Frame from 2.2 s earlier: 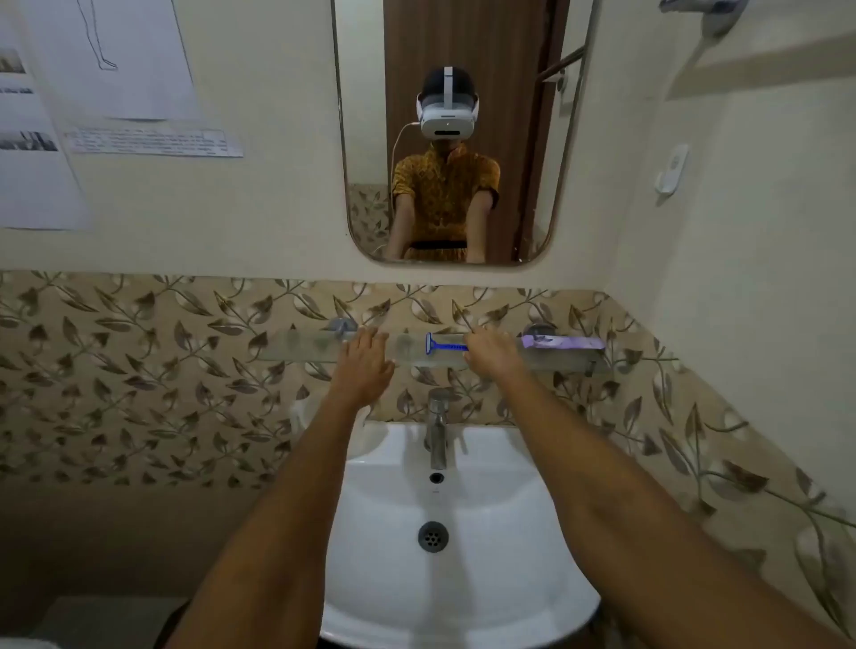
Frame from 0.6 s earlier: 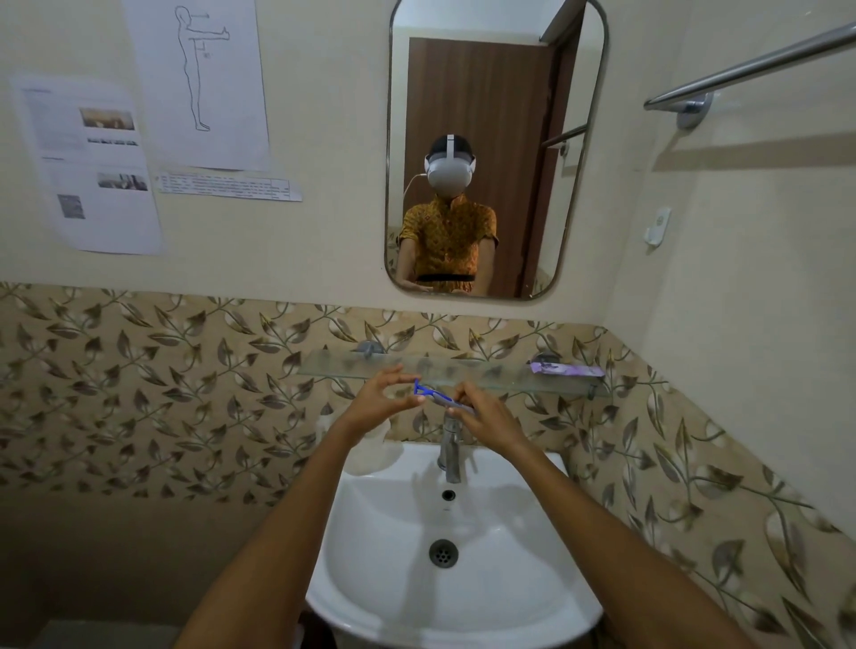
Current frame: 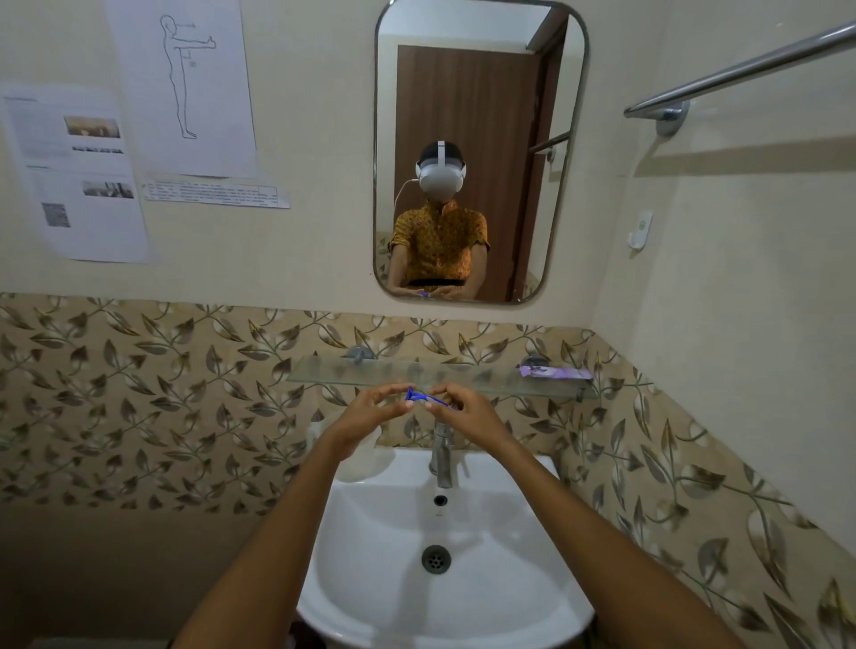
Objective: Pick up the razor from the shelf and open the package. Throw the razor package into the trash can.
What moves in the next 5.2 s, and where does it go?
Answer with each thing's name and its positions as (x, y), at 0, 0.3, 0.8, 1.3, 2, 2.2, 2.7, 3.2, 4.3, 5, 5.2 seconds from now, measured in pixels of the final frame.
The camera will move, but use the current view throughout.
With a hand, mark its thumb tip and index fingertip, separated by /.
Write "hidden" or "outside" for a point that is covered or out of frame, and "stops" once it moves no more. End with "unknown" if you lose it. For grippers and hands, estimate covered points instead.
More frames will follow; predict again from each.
blue razor handle: (436, 401) (431, 396) (430, 394) (436, 391) (437, 382) (453, 374) (462, 362) (461, 367) hidden (476, 370) (476, 370)
blue razor cartridge: (411, 395) (409, 392) (408, 387) (416, 388) (408, 383) (407, 380) (411, 365) (410, 368) stops
left hand: (417, 404)/(419, 385) (414, 402)/(417, 383) (415, 398)/(415, 377) (424, 398)/(424, 382) (414, 395)/(414, 380) (415, 391)/(404, 372) (419, 376)/(410, 357) (415, 379)/(407, 364) (331, 362)/(317, 352) outside outside
right hand: (427, 402)/(425, 395) (414, 398)/(416, 389) (412, 396)/(414, 386) (418, 395)/(423, 391) (431, 387)/(431, 385) (455, 376)/(446, 373) (463, 366)/(452, 354) (462, 369)/(452, 359) (447, 334)/(446, 334) (219, 538)/(231, 546) (200, 618)/(201, 628)

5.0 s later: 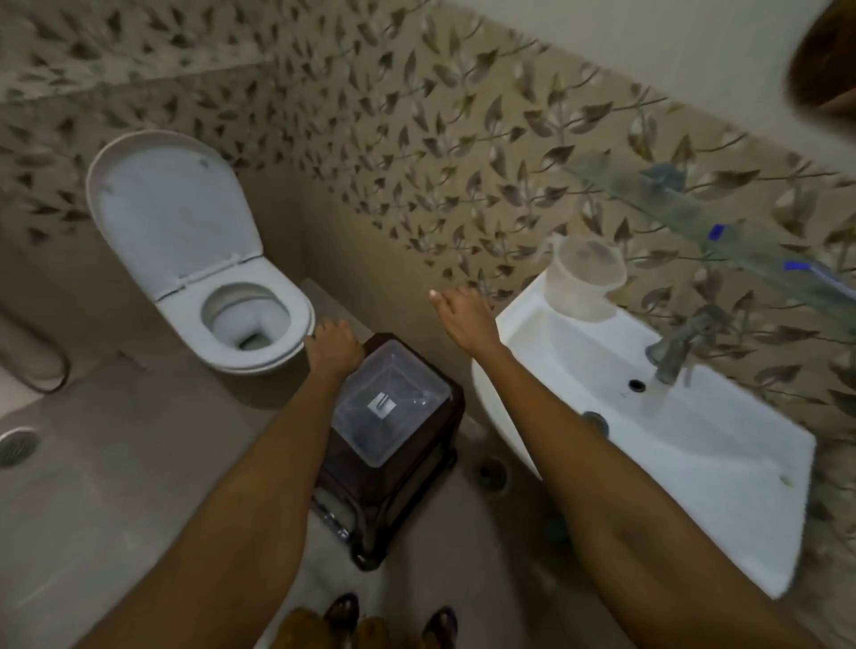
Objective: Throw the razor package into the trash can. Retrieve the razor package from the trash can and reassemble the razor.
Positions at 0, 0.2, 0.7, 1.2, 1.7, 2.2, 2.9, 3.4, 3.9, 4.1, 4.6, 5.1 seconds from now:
blue razor handle: (823, 276) (823, 276) (823, 276) (823, 276) (823, 276) (823, 276) (823, 276) (823, 276) (823, 276) (802, 270) (807, 251) (833, 192)
blue razor cartridge: (383, 404) (383, 404) (383, 404) (375, 404) (373, 394) (409, 353) (582, 240) (686, 227) (692, 239) (701, 232) (700, 220) (746, 194)
left hand: (352, 342)/(339, 331) (338, 375)/(328, 362) (351, 421)/(348, 409) (342, 416)/(344, 406) (357, 393)/(365, 401) (402, 357)/(405, 361) (581, 262)/(580, 234) (688, 258)/(704, 202) (698, 262)/(716, 213) (704, 256)/(724, 207) (705, 241)/(718, 199) (739, 220)/(767, 169)
right hand: (435, 293)/(439, 306) (399, 342)/(397, 349) (382, 405)/(384, 396) (366, 415)/(379, 395) (366, 404)/(373, 387) (410, 363)/(412, 344) (596, 245)/(590, 233) (698, 228)/(688, 219) (785, 260)/(768, 255) (812, 279)/(802, 264) (799, 253)/(798, 248) (809, 201)/(798, 180)

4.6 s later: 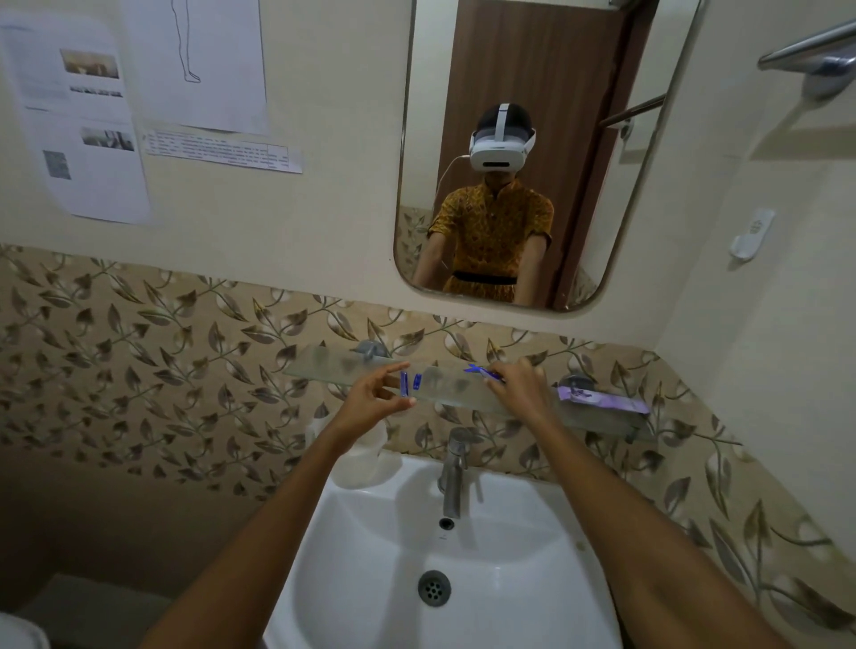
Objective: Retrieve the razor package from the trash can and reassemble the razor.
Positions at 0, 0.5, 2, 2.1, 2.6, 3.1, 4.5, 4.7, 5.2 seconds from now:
blue razor handle: (490, 375) (460, 349) (451, 376) (453, 375) (446, 372) (450, 367) (460, 370) (457, 374) (461, 377)
blue razor cartridge: (404, 384) (414, 363) (419, 369) (422, 370) (420, 366) (419, 357) (428, 362) (424, 362) (431, 373)
left hand: (414, 399)/(411, 362) (420, 382)/(419, 341) (428, 392)/(433, 342) (428, 393)/(435, 346) (424, 386)/(436, 344) (427, 378)/(437, 339) (439, 382)/(440, 337) (436, 384)/(439, 340) (437, 394)/(448, 351)
right hand: (488, 376)/(488, 371) (455, 355)/(445, 340) (435, 378)/(438, 365) (436, 378)/(438, 367) (438, 373)/(435, 363) (439, 365)/(440, 353) (444, 368)/(448, 354) (439, 372)/(444, 359) (446, 377)/(443, 369)

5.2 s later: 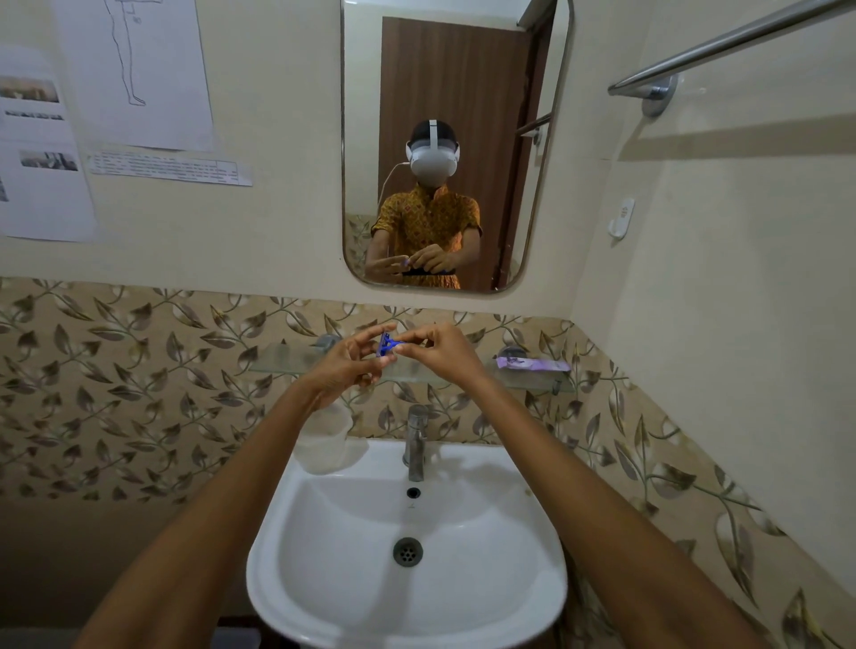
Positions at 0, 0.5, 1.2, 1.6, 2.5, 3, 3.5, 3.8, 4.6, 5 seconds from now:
blue razor handle: (408, 344) (403, 355) (407, 358) (404, 368) (436, 353) (455, 376) (443, 380) (431, 378) (407, 372) (399, 375)
blue razor cartridge: (384, 345) (382, 359) (385, 361) (382, 361) (421, 333) (456, 343) (436, 348) (410, 363) (380, 359) (372, 364)
left hand: (391, 362)/(397, 327) (390, 374)/(395, 347) (394, 373)/(398, 348) (387, 372)/(392, 351) (371, 353)/(379, 343) (352, 357)/(368, 350) (366, 374)/(366, 351) (368, 375)/(367, 353) (383, 374)/(380, 349) (377, 379)/(374, 351)
right hand: (397, 347)/(393, 343) (395, 357)/(393, 354) (393, 353)/(394, 348) (396, 371)/(391, 357) (433, 350)/(422, 353) (452, 369)/(448, 362) (435, 377)/(432, 372) (424, 384)/(429, 377) (399, 379)/(402, 364) (390, 384)/(391, 364)

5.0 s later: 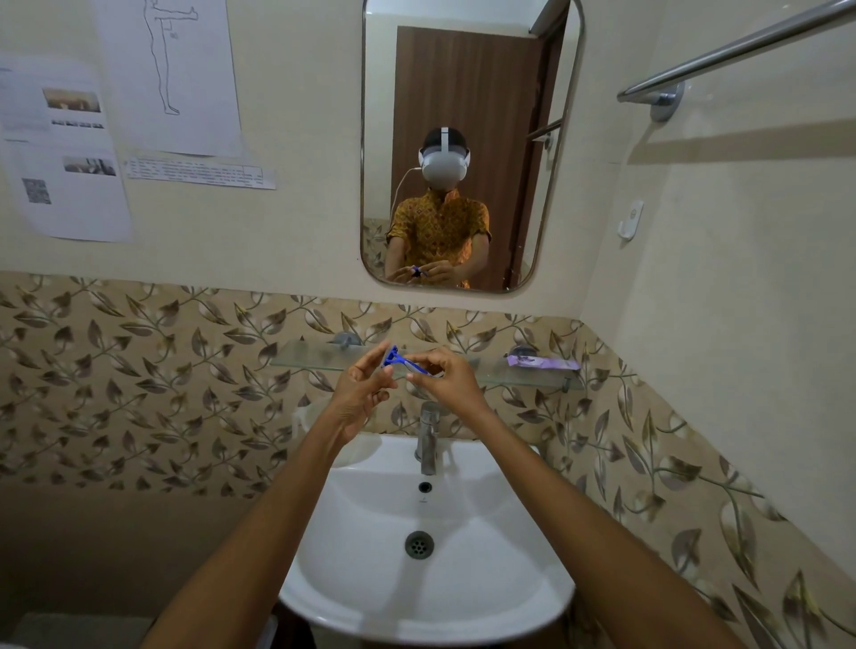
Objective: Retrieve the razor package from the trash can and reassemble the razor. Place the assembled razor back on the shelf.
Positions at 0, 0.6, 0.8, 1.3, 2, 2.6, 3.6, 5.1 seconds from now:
blue razor handle: (415, 367) (416, 367) (423, 364) (459, 346) (448, 357) (471, 366) (471, 366) hidden
blue razor cartridge: (389, 356) (392, 357) (402, 357) (439, 342) (431, 358) hidden hidden hidden
left hand: (394, 370)/(391, 343) (397, 369)/(397, 346) (406, 361)/(405, 353) (381, 347)/(387, 352) (361, 354)/(351, 344) (343, 370)/(324, 356) (318, 381)/(300, 368) outside
right hand: (406, 375)/(407, 356) (409, 373)/(408, 355) (420, 368)/(418, 355) (456, 349)/(455, 342) (446, 359)/(444, 351) (399, 354)/(402, 348) (382, 345)/(387, 347) outside

